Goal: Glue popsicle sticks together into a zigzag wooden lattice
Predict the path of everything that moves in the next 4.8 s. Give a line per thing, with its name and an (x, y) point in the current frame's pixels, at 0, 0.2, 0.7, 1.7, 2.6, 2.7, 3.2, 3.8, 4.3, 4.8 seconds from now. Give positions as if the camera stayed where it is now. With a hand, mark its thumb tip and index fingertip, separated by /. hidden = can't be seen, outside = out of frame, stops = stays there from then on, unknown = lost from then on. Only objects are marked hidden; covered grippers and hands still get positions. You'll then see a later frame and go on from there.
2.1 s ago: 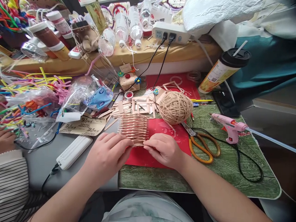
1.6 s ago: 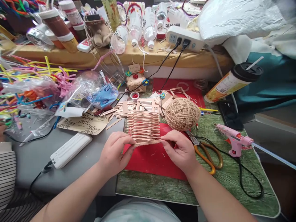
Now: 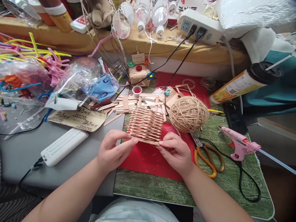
left hand: (128, 141)/(136, 140) (128, 141)/(138, 140) (128, 141)/(137, 139) (127, 143)/(138, 143) (129, 143)/(133, 139) (130, 143)/(132, 140) (131, 143)/(134, 140) (130, 144)/(133, 142) (128, 141)/(129, 141) (135, 147)/(136, 143)
right hand: (159, 147)/(159, 146) (160, 146)/(159, 145) (160, 145)/(160, 144) (159, 144)/(162, 148) (161, 146)/(162, 146) (162, 145)/(163, 146) (161, 144)/(163, 146) (162, 140)/(162, 140) (158, 148)/(159, 144) (153, 148)/(155, 147)

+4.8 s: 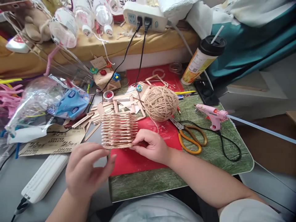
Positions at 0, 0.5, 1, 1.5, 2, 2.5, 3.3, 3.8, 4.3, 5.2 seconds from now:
zigzag popsicle stick lattice: (119, 131) (121, 131) (123, 132) (126, 122) (128, 124) (126, 126) (126, 125) (125, 126) (124, 126) (120, 128)
left hand: (114, 153)/(110, 150) (121, 153)/(127, 149) (125, 151)/(124, 151) (119, 143)/(117, 144) (118, 143)/(117, 143) (116, 145)/(115, 145) (113, 144)/(110, 144) (127, 145)/(132, 141) (128, 143)/(132, 140) (130, 142)/(131, 142)
right hand: (131, 148)/(134, 147) (132, 150)/(129, 150) (133, 152)/(132, 151) (149, 136)/(147, 136) (148, 130)/(145, 131) (147, 130)/(146, 132) (140, 137)/(143, 138) (138, 142)/(139, 142) (139, 142)/(138, 141) (138, 143)/(138, 144)

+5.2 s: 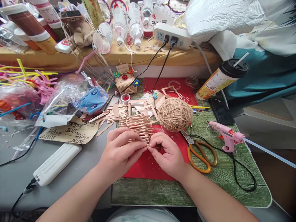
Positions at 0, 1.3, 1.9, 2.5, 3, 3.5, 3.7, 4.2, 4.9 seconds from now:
zigzag popsicle stick lattice: (136, 131) (138, 129) (137, 129) (138, 127) (137, 127) (138, 125) (141, 126) (137, 132) (134, 131)
left hand: (143, 146)/(145, 146) (143, 146)/(148, 144) (144, 146)/(148, 144) (140, 142)/(141, 143) (129, 143)/(129, 145) (128, 141)/(127, 142) (127, 141)/(126, 142) (121, 147)/(120, 148) (135, 152)/(138, 147)
right hand: (150, 148)/(151, 149) (151, 145)/(151, 146) (152, 143)/(152, 145) (154, 141)/(153, 142) (158, 138)/(157, 139) (154, 140)/(156, 140) (156, 142)/(157, 141) (148, 149)/(150, 147) (145, 150)/(143, 150)

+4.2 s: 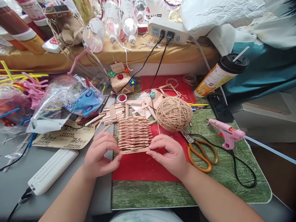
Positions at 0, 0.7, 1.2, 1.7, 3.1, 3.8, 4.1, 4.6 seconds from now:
left hand: (119, 151)/(117, 153) (133, 157)/(136, 151) (129, 157)/(140, 154) (130, 157)/(137, 155) (128, 147)/(129, 148) (119, 152)/(117, 152) (118, 154)/(117, 154) (116, 153)/(115, 153)
right hand: (147, 152)/(149, 150) (144, 154)/(142, 154) (147, 155)/(145, 156) (152, 153)/(150, 155) (154, 145)/(152, 146) (153, 146)/(150, 145) (152, 148)/(150, 148) (153, 143)/(150, 144)

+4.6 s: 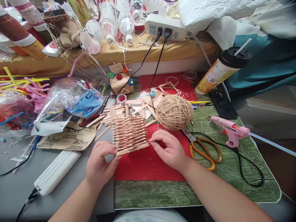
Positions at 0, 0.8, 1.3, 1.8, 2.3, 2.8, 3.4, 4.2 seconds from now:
right hand: (153, 143)/(150, 144) (147, 149)/(149, 147) (148, 148)/(148, 143) (147, 147)/(149, 146) (148, 146)/(148, 146) (151, 143)/(152, 144) (152, 142)/(152, 145) (149, 145)/(148, 145)

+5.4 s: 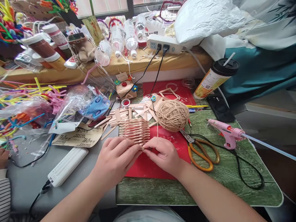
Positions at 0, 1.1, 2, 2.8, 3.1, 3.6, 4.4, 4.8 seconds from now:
left hand: (137, 151)/(140, 149) (128, 150)/(129, 149) (127, 150)/(128, 151) (124, 148)/(123, 149) stops
right hand: (143, 150)/(142, 151) (147, 150)/(145, 150) (149, 150)/(146, 147) (152, 142)/(150, 139) (156, 140)/(152, 140) (149, 145)/(145, 143) (150, 144)/(149, 144) (149, 143)/(151, 142)

